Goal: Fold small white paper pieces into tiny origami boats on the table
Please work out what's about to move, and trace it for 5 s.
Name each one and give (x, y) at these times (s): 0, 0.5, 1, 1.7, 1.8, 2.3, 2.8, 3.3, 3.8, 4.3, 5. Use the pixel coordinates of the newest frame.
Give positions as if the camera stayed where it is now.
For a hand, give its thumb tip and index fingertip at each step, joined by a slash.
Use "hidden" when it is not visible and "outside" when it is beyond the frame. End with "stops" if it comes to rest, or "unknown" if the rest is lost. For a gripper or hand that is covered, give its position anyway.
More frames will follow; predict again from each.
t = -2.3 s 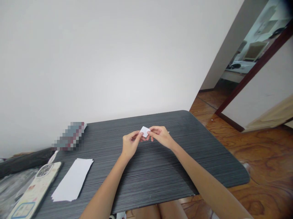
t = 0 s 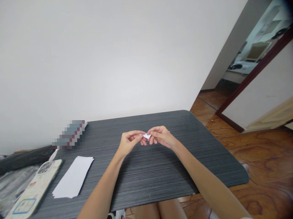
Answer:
small folded white paper: (147, 136) (146, 133) (147, 131) (147, 129) (147, 130) (146, 132) (145, 133) (146, 134) stops
right hand: (151, 133)/(147, 135) (150, 130)/(147, 131) (148, 133)/(147, 130) (146, 134)/(147, 126) (147, 134)/(146, 126) (146, 134)/(146, 133) (146, 134)/(145, 130) (149, 135)/(147, 134) (148, 133)/(147, 133) (147, 133)/(147, 129) (146, 135)/(147, 128)

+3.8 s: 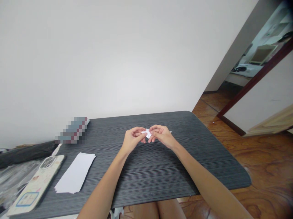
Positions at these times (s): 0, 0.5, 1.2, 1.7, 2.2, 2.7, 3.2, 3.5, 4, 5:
left hand: (148, 134)/(147, 132) (147, 134)/(148, 132) (148, 134)/(149, 130) (145, 132)/(147, 131) (145, 134)/(146, 133) (147, 137)/(149, 139) (148, 135)/(149, 135) (148, 134)/(148, 133) stops
right hand: (151, 132)/(149, 132) (149, 132)/(150, 128) (149, 134)/(150, 127) (149, 134)/(149, 128) (150, 134)/(147, 134) (148, 136)/(147, 140) (149, 133)/(148, 133) (150, 132)/(150, 131) (152, 131)/(151, 129) (149, 135)/(147, 131)

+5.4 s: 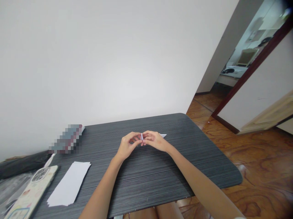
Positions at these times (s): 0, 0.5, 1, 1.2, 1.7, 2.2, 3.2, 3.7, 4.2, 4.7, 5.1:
left hand: (142, 141)/(142, 135) (143, 143)/(142, 133) (141, 139)/(143, 138) (141, 141)/(143, 138) (142, 142)/(145, 141) (142, 143)/(144, 142) (143, 143)/(145, 135) (142, 140)/(143, 136) (144, 142)/(145, 140) (143, 141)/(145, 139) (142, 141)/(144, 137)

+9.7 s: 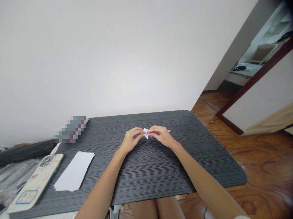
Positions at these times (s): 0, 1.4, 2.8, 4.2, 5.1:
small folded white paper: (146, 133) (145, 135) (147, 133) (145, 140) (144, 141)
left hand: (144, 135)/(147, 134) (146, 133)/(144, 131) (147, 134)/(148, 128) (142, 138)/(142, 140) (136, 144)/(145, 141)

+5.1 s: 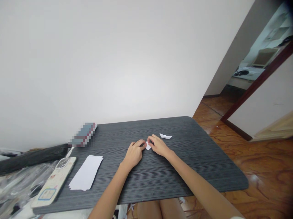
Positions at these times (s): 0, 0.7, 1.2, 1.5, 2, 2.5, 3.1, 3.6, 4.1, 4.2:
small folded white paper: (148, 145) (147, 145) (148, 146) (148, 145) (151, 154) (152, 183) (151, 165) (148, 142) stops
left hand: (141, 149)/(149, 146) (140, 149)/(147, 147) (148, 148)/(149, 143) (147, 149)/(150, 143) (146, 146)/(149, 146) (146, 145)/(148, 146) (148, 144)/(151, 146) (147, 140)/(147, 140) (146, 143)/(146, 143) (146, 144)/(146, 144)
right hand: (150, 143)/(148, 143) (155, 144)/(149, 144) (151, 146)/(146, 143) (152, 147)/(147, 143) (152, 172)/(151, 155) (155, 198)/(151, 180) (155, 165)/(152, 168) (150, 141)/(148, 140) (153, 141)/(151, 141) (153, 142)/(151, 142)

